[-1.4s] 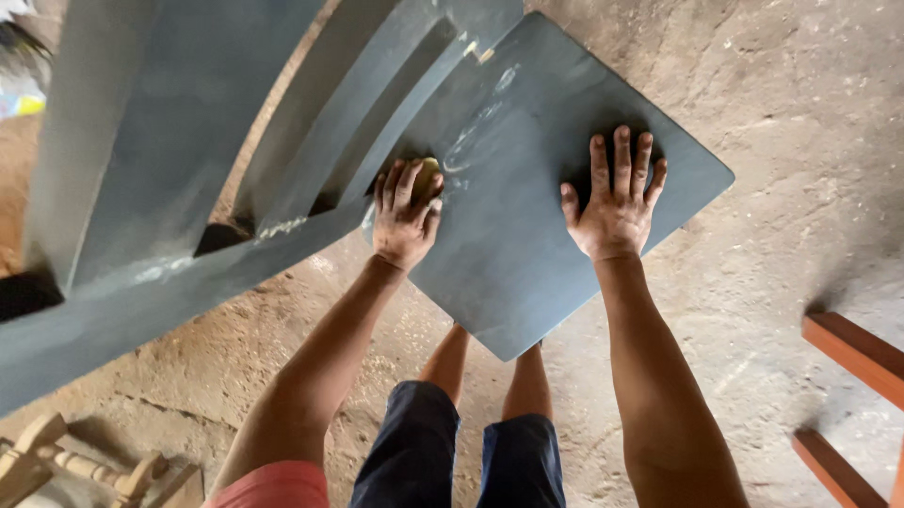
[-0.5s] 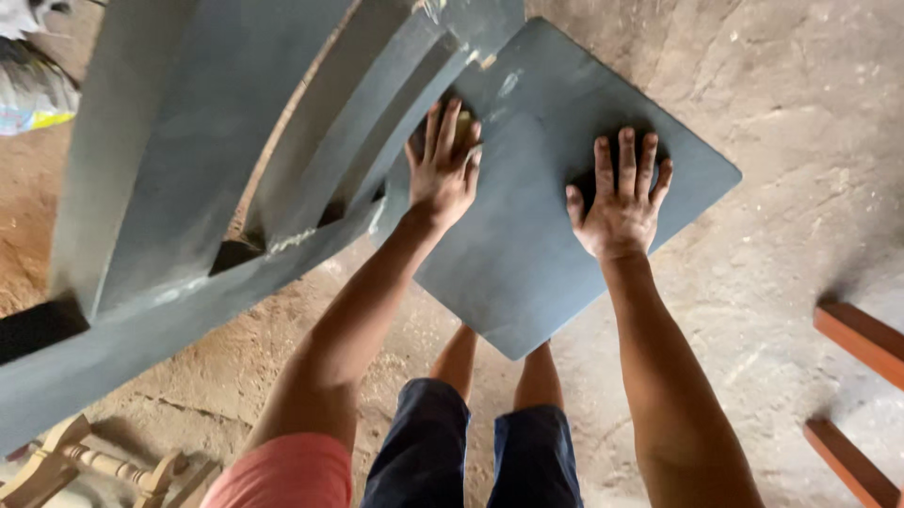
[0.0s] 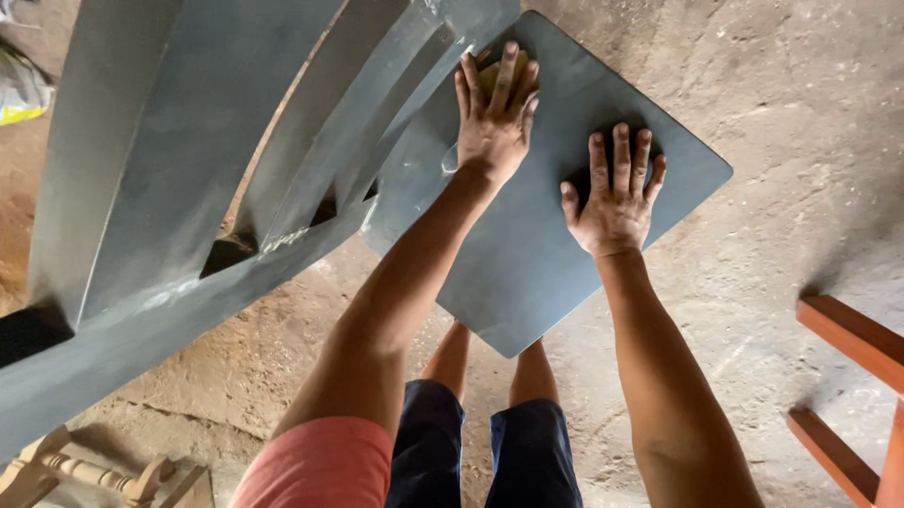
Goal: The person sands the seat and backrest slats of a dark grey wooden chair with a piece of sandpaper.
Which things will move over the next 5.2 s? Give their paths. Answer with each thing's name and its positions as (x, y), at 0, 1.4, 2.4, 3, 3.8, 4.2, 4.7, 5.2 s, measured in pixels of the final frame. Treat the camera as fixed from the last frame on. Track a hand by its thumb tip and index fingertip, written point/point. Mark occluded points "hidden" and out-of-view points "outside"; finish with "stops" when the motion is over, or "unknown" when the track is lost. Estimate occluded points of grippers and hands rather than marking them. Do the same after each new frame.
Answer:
folded piece of sandpaper: (506, 75) (531, 88) (509, 127) (561, 98) (570, 204) (517, 42) (508, 47) (497, 53)
left hand: (528, 111)/(531, 75) (516, 130)/(527, 103) (512, 148)/(526, 118) (571, 127)/(588, 101) (565, 193)/(561, 193) (464, 185)/(439, 145) (465, 179)/(439, 135) (465, 185)/(441, 142)
right hand: (568, 182)/(600, 133) (568, 180)/(600, 132) (571, 183)/(602, 135) (614, 177)/(644, 146) (590, 204)/(583, 201) (509, 65)/(508, 41) (498, 62)/(485, 46) (498, 74)/(483, 63)

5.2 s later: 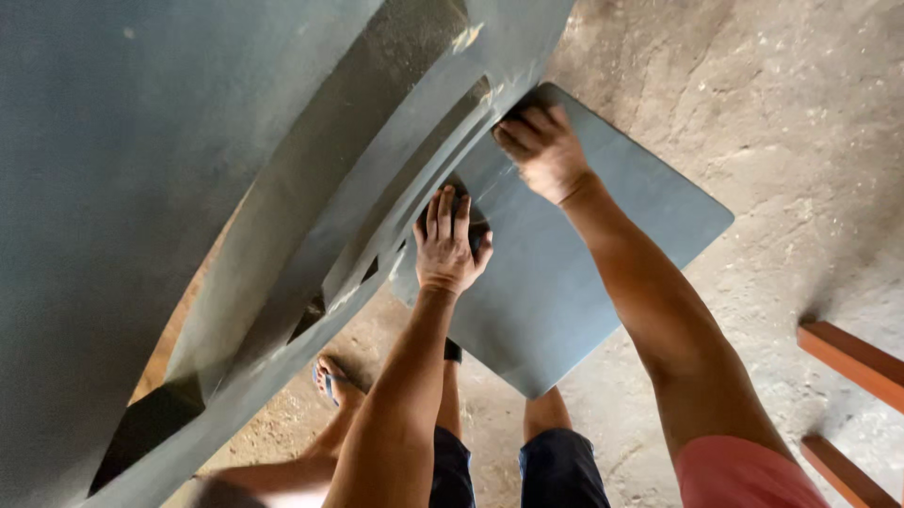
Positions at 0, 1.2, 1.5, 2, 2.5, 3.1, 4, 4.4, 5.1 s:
folded piece of sandpaper: (517, 116) (543, 99) (555, 96) (531, 103) (523, 115) (557, 149) (553, 247) (564, 326) (597, 275)
left hand: (488, 233)/(465, 195) (488, 231)/(465, 192) (487, 234)/(464, 195) (488, 233)/(464, 194) (487, 230)/(464, 191) (473, 227)/(456, 192) (515, 282)/(489, 249) (548, 342)/(536, 321) (589, 287)/(602, 278)
right hand: (518, 134)/(505, 125) (527, 129)/(526, 123) (533, 111)/(525, 107) (514, 131)/(502, 126) (503, 141)/(499, 135) (538, 167)/(525, 152) (547, 273)/(536, 254) (563, 321)/(569, 319) (634, 297)/(601, 268)

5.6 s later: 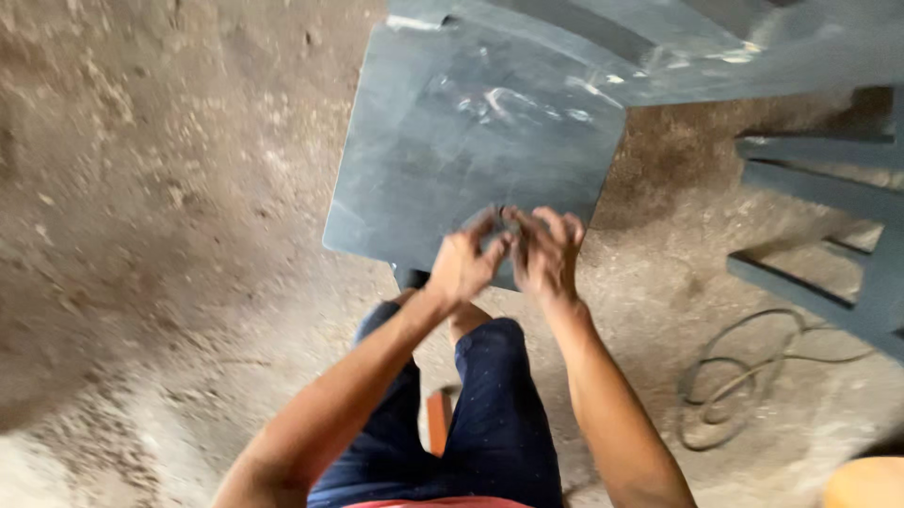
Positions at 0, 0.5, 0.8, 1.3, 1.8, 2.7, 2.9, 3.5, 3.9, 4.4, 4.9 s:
folded piece of sandpaper: (503, 230) (484, 110) (483, 100) (497, 116) (477, 96) (512, 121) (475, 89) (533, 156) (570, 150) (615, 150) (604, 128)
left hand: (493, 231)/(482, 199) (404, 143)/(346, 121) (407, 143)/(349, 123) stops
right hand: (512, 234)/(510, 211) (491, 137)/(486, 103) (493, 135)/(488, 100) (492, 130)/(485, 94) (482, 131)/(484, 86) (503, 130)/(494, 99) (482, 122)/(479, 80) (511, 164)/(515, 119) (540, 148)/(541, 114) (603, 148)/(603, 126) (575, 131)/(581, 113)

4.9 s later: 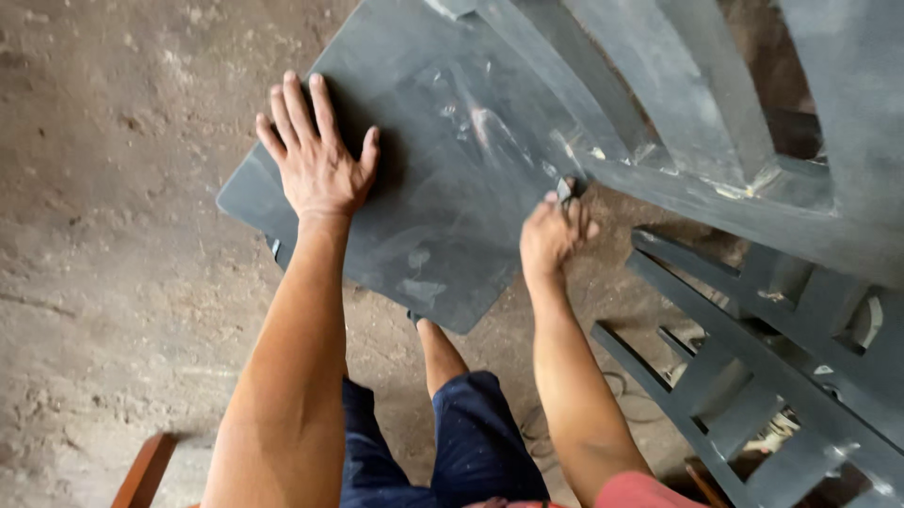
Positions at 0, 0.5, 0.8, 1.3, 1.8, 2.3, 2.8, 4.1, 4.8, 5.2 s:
folded piece of sandpaper: (566, 192) (561, 161) (568, 159) (581, 185) (488, 164) (455, 101) (468, 152) (512, 210) (480, 117) (489, 131)
left hand: (371, 129)/(309, 75) (372, 130)/(309, 76) (372, 132)/(309, 76) (370, 127)/(305, 72) (369, 130)/(305, 76) (370, 129)/(306, 74) (371, 129)/(307, 74) (428, 143)/(427, 92) (408, 121)/(357, 64) (408, 116)/(356, 58)
right hand: (540, 185)/(550, 169) (555, 175)/(562, 161) (565, 169)/(568, 167) (568, 187)/(566, 187) (475, 168)/(479, 135) (442, 136)/(465, 85) (450, 176)/(478, 128) (500, 219)/(514, 190) (489, 143)/(486, 107) (492, 144)/(487, 110)

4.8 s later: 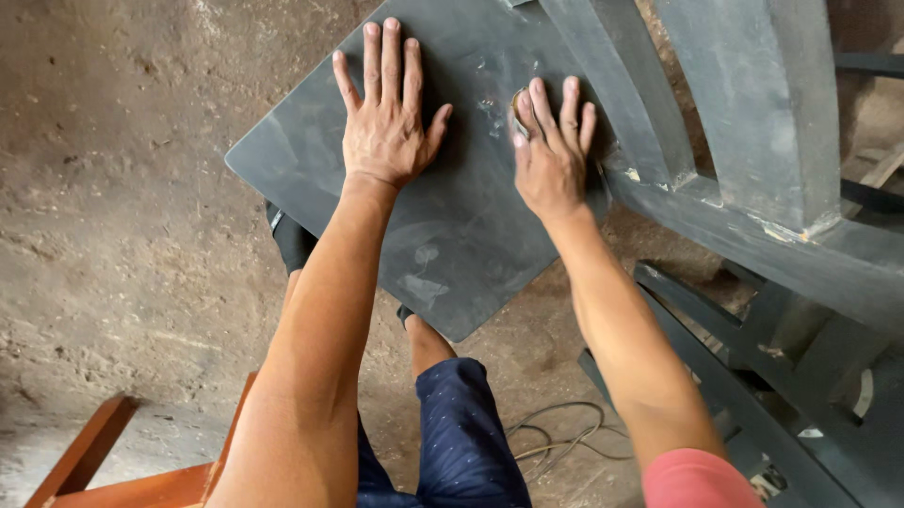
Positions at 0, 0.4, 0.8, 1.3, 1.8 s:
folded piece of sandpaper: (520, 116) (527, 132) (537, 146) (533, 282) (475, 370)
left hand: (445, 106)/(403, 36) (447, 102)/(403, 30) (443, 103)/(400, 33) (451, 109)/(411, 31) (119, 405)/(122, 390)
right hand: (525, 145)/(528, 107) (528, 146)/(529, 110) (527, 154)/(526, 116) (524, 289)/(530, 261) (486, 384)/(494, 386)

